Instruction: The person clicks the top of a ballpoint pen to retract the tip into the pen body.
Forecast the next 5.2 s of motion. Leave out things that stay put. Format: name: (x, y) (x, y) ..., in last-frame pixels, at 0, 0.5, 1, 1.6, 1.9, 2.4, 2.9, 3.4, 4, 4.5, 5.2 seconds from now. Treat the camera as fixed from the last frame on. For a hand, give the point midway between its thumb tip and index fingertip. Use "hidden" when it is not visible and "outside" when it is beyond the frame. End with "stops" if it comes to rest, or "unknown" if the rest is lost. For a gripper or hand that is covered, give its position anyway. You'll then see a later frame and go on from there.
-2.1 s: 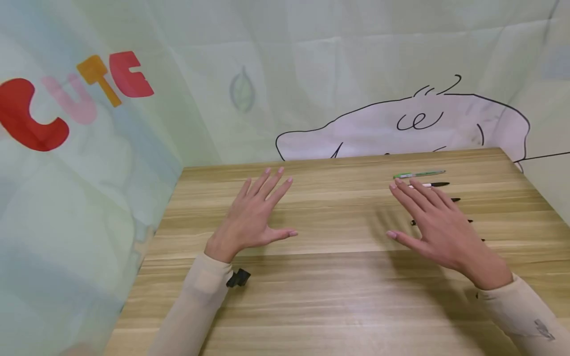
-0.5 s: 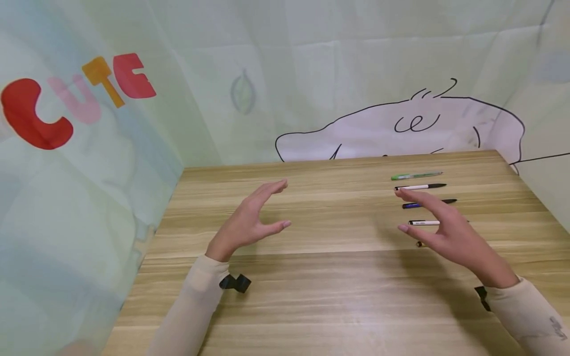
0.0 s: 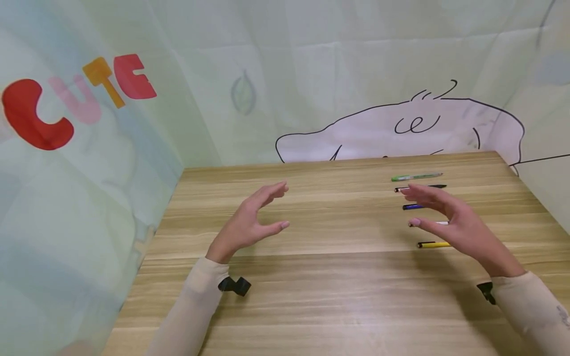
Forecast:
right hand: (397, 204) (402, 196) (403, 187) (402, 184) (401, 183) (397, 180) (395, 178) (398, 178) (398, 179) (401, 177) (403, 173)

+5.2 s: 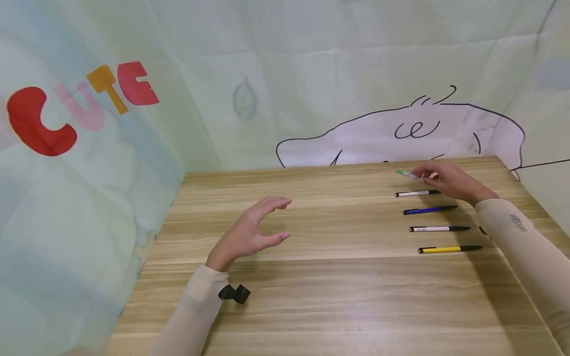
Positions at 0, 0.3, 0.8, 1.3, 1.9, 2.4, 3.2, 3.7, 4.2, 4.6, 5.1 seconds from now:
clear green ballpoint pen: (419, 179) (418, 176) (417, 178) (410, 180) (394, 187) (386, 189) (372, 192) (363, 194) (358, 194) (355, 195) (353, 197)
left hand: (280, 218) (281, 218) (284, 217) (288, 212) (295, 206) (305, 199) (318, 190) (324, 186) (327, 183) (329, 183) (333, 185)
right hand: (403, 178) (403, 174) (401, 175) (396, 178) (380, 185) (372, 186) (356, 187) (348, 188) (343, 188) (340, 189) (337, 190)

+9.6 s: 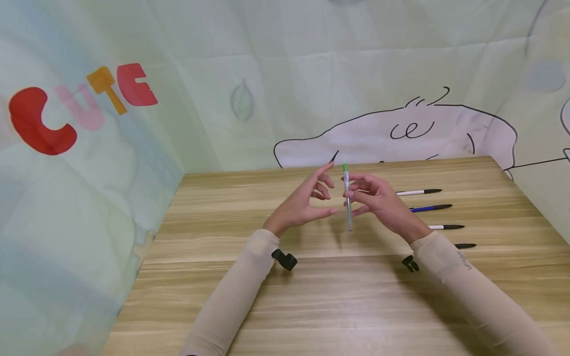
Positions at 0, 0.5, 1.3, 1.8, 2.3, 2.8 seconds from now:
clear green ballpoint pen: (348, 198) (360, 195) (382, 186) (395, 179) (403, 178) (408, 177)
left hand: (324, 187) (311, 200) (293, 212) (281, 217) (274, 220) (270, 223)
right hand: (333, 187) (345, 186) (366, 178) (378, 174) (384, 174) (391, 176)

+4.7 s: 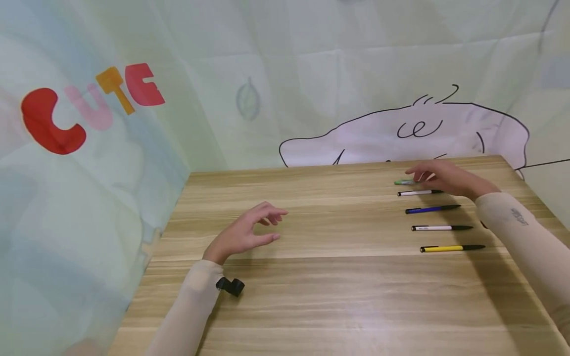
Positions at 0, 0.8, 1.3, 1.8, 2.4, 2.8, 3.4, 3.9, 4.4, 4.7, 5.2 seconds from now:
white ballpoint pen with black grip: (423, 192) (423, 192) (422, 193) (422, 188) (417, 184) (412, 185) (403, 187) (389, 193) (377, 195) (370, 197) (360, 198)
left hand: (273, 224) (277, 223) (279, 222) (284, 220) (288, 219) (292, 212) (299, 203) (305, 199) (312, 195) (317, 194) (323, 192)
right hand: (400, 180) (404, 192) (407, 192) (407, 189) (400, 184) (396, 183) (387, 187) (373, 190) (362, 194) (355, 195) (345, 196)

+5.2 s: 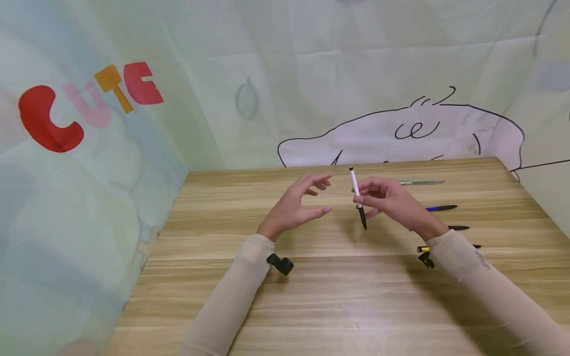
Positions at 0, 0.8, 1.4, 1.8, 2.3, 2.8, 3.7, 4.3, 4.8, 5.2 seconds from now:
white ballpoint pen with black grip: (358, 198) (347, 200) (343, 199) stops
right hand: (343, 196) (333, 198) (329, 199) stops

